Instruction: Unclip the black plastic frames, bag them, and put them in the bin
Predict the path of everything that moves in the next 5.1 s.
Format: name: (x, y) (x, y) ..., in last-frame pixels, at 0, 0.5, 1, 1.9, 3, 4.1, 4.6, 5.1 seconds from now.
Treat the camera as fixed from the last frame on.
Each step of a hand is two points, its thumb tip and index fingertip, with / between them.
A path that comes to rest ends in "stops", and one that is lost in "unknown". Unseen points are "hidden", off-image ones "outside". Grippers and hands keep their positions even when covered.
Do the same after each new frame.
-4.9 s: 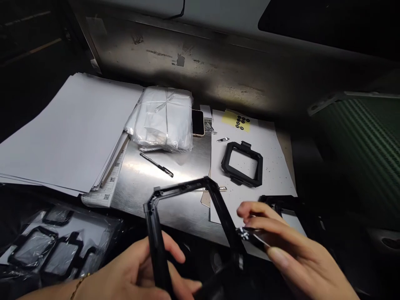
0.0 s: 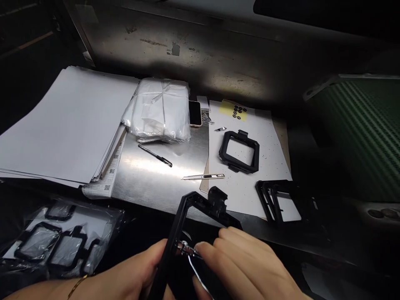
black plastic frame: hidden hidden (201, 251) (163, 199) (181, 216) (135, 254) (162, 297) outside
metal nail clipper: hidden hidden (196, 253) (215, 186) stops
clear plastic bag: hidden hidden hidden hidden (181, 197) (184, 198) (168, 208) (106, 288)

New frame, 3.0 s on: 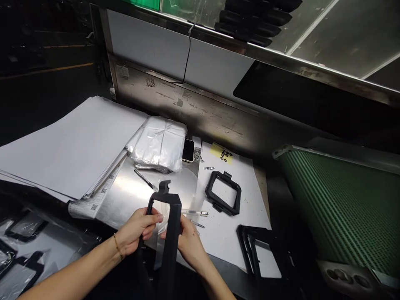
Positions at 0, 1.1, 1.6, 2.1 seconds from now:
black plastic frame: (160, 246) (108, 282) outside outside
clear plastic bag: (164, 227) (166, 228) (150, 235) outside
left hand: (164, 216)/(159, 218) (129, 239)/(124, 243) (124, 272)/(128, 258) outside
right hand: (161, 232)/(168, 228) (190, 221)/(190, 218) (137, 261)/(135, 268) outside

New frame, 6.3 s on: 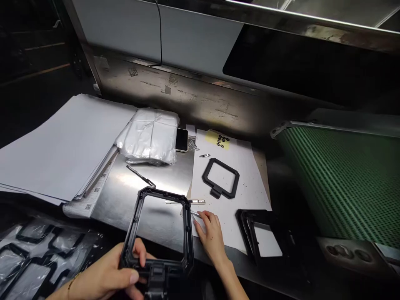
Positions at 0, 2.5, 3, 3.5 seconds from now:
black plastic frame: (159, 233) (144, 241) (144, 243) (148, 238)
metal nail clipper: (198, 216) hidden hidden (204, 242)
left hand: (143, 275)/(143, 262) outside/(148, 272) (125, 299)/(145, 288) outside/(148, 269)

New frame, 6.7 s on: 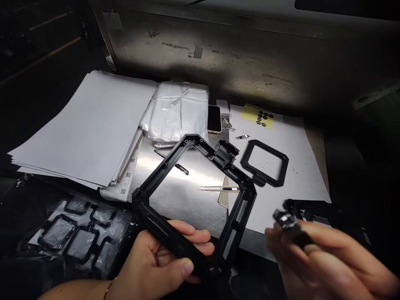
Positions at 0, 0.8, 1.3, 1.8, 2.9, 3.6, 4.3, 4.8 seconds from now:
black plastic frame: (195, 204) (198, 215) (151, 222) hidden outside outside outside outside
metal nail clipper: (292, 228) (248, 213) (235, 208) (235, 208) (235, 208) (235, 208) (235, 208) hidden
clear plastic bag: hidden hidden (174, 118) (182, 125) (170, 223) (125, 289) (114, 268) outside
left hand: (197, 257)/(190, 231) (182, 241)/(188, 217) (130, 202)/(140, 206) unknown
right hand: (310, 231)/(301, 219) (213, 203)/(203, 198) (182, 131)/(186, 130) (201, 125)/(201, 135) (185, 200)/(188, 208) outside outside (64, 278)/(68, 264)

